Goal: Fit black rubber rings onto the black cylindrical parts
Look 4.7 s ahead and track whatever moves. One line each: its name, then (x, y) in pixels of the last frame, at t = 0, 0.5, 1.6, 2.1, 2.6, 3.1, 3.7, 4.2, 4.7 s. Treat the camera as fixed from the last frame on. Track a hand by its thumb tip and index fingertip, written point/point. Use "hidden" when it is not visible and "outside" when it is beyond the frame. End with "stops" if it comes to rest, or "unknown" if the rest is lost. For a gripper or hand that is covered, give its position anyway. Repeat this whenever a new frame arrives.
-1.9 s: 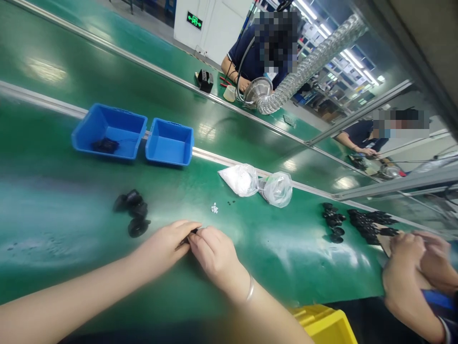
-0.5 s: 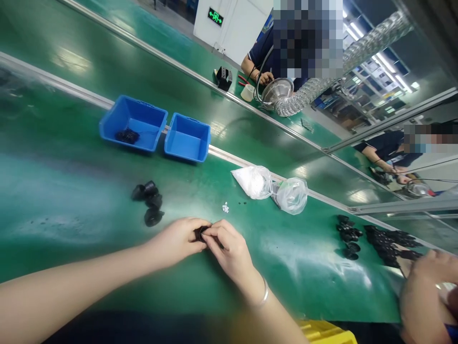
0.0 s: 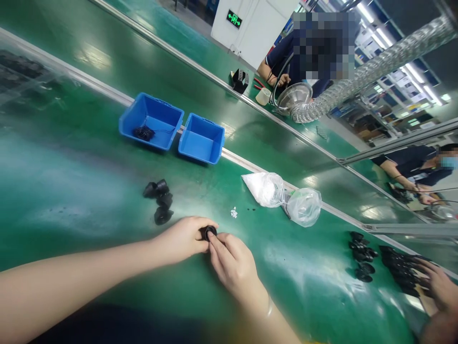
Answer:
black cylindrical part: (209, 232) (210, 232) (212, 235) (211, 234) (212, 235) (214, 237) (284, 236) (329, 235) (363, 229)
left hand: (210, 246)/(219, 231) (208, 244)/(218, 230) (208, 243)/(218, 229) (205, 241)/(218, 229) (205, 241)/(219, 229) (217, 235)/(225, 233) (215, 244)/(219, 232) (210, 246)/(214, 232) (176, 227)/(175, 214)
right hand: (215, 250)/(207, 234) (216, 249)/(209, 230) (216, 249)/(209, 232) (213, 250)/(206, 232) (212, 251)/(206, 231) (228, 241)/(223, 226) (204, 261)/(206, 238) (327, 246)/(341, 244) (278, 225)/(270, 223)

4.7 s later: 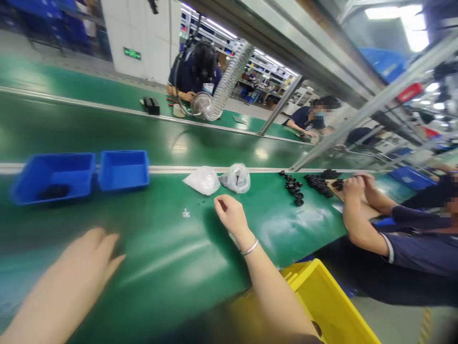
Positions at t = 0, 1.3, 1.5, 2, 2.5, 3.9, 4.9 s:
left hand: (121, 257)/(120, 246) (163, 224)/(172, 229) (157, 221)/(170, 230) (156, 223)/(170, 232) (164, 227)/(168, 226) (170, 248)/(175, 229) (175, 249)/(178, 236)
right hand: (215, 203)/(212, 204) (190, 215)/(190, 219) (190, 215)/(190, 219) (191, 214)/(190, 218) (190, 214)/(190, 219) (171, 239)/(168, 241) (197, 209)/(194, 210)

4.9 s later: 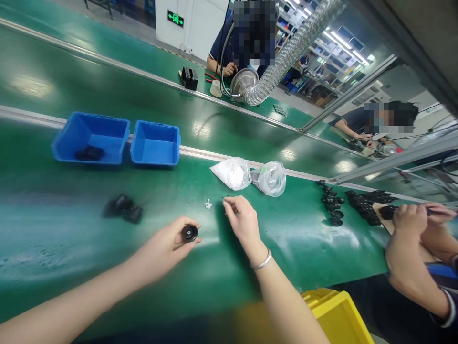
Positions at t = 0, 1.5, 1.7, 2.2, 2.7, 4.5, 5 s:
left hand: (199, 245)/(202, 230) (192, 242)/(198, 226) (191, 240)/(197, 224) (190, 240)/(196, 225) (192, 239)/(197, 224) (142, 208)/(154, 195) unknown
right hand: (225, 205)/(221, 205) (195, 242)/(185, 232) (195, 242)/(184, 233) (195, 242)/(183, 232) (203, 234)/(190, 222) (232, 207)/(230, 210) (216, 207)/(212, 207)

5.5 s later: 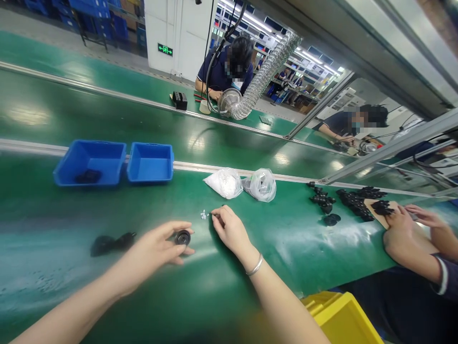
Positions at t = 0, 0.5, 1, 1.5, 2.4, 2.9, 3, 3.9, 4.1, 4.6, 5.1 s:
black cylindrical part: (182, 238) (187, 249) (186, 246) (185, 242) (186, 244) (189, 246) (189, 246) (190, 246) (192, 245) (192, 240) (194, 242)
left hand: (189, 242)/(191, 227) (196, 258)/(195, 244) (193, 257)/(197, 239) (183, 251)/(192, 234) (191, 252)/(194, 237) (191, 255)/(195, 239) (191, 254)/(195, 239) (187, 254)/(195, 240) (188, 254)/(194, 239) (186, 248)/(189, 234) (185, 249)/(189, 233)
right hand: (214, 217)/(210, 217) (211, 215)/(210, 218) (211, 215)/(209, 220) (190, 245)/(185, 244) (224, 210)/(222, 210) (225, 207)/(223, 210) (225, 207)/(223, 210) (190, 248)/(185, 245) (191, 250)/(183, 245) (194, 251)/(180, 237) (195, 254)/(179, 241)

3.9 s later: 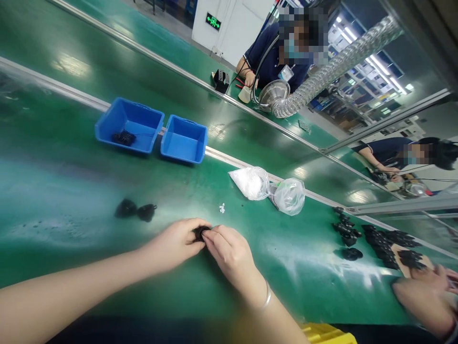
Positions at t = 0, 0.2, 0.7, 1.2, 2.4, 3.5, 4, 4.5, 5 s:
black cylindrical part: (201, 233) (202, 233) (204, 229) (205, 230) (204, 227) hidden (348, 249) hidden hidden
black cylindrical part: (147, 212) (147, 212) (147, 212) (147, 212) (147, 212) (147, 212) (161, 216) (174, 220) (187, 224)
left hand: (205, 245)/(212, 232) (204, 245)/(211, 231) (205, 239)/(209, 224) (204, 239)/(208, 223) (205, 239)/(209, 221) (205, 241)/(207, 224) unknown
right hand: (208, 239)/(203, 235) (208, 241)/(202, 234) (210, 243)/(201, 225) (211, 247)/(199, 229) (210, 245)/(199, 225) (203, 255)/(205, 233) (305, 235)/(304, 238) (237, 218)/(234, 217) (227, 211)/(226, 216)

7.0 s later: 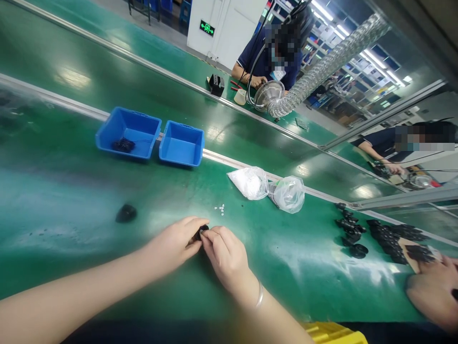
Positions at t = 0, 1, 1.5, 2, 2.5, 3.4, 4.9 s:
black cylindrical part: (202, 232) (201, 232) (205, 233) (207, 237) (203, 235) (193, 228) (201, 237)
left hand: (196, 239)/(210, 225) (196, 239)/(210, 224) (206, 245)/(209, 232) (209, 250)/(211, 233) (209, 248)/(212, 237) (201, 240)/(207, 230) (204, 240)/(211, 235)
right hand: (206, 241)/(202, 233) (205, 242)/(199, 233) (246, 212)/(244, 208) (246, 207)/(244, 209) (206, 235)/(203, 236) (207, 242)/(196, 230) (198, 253)/(195, 234)

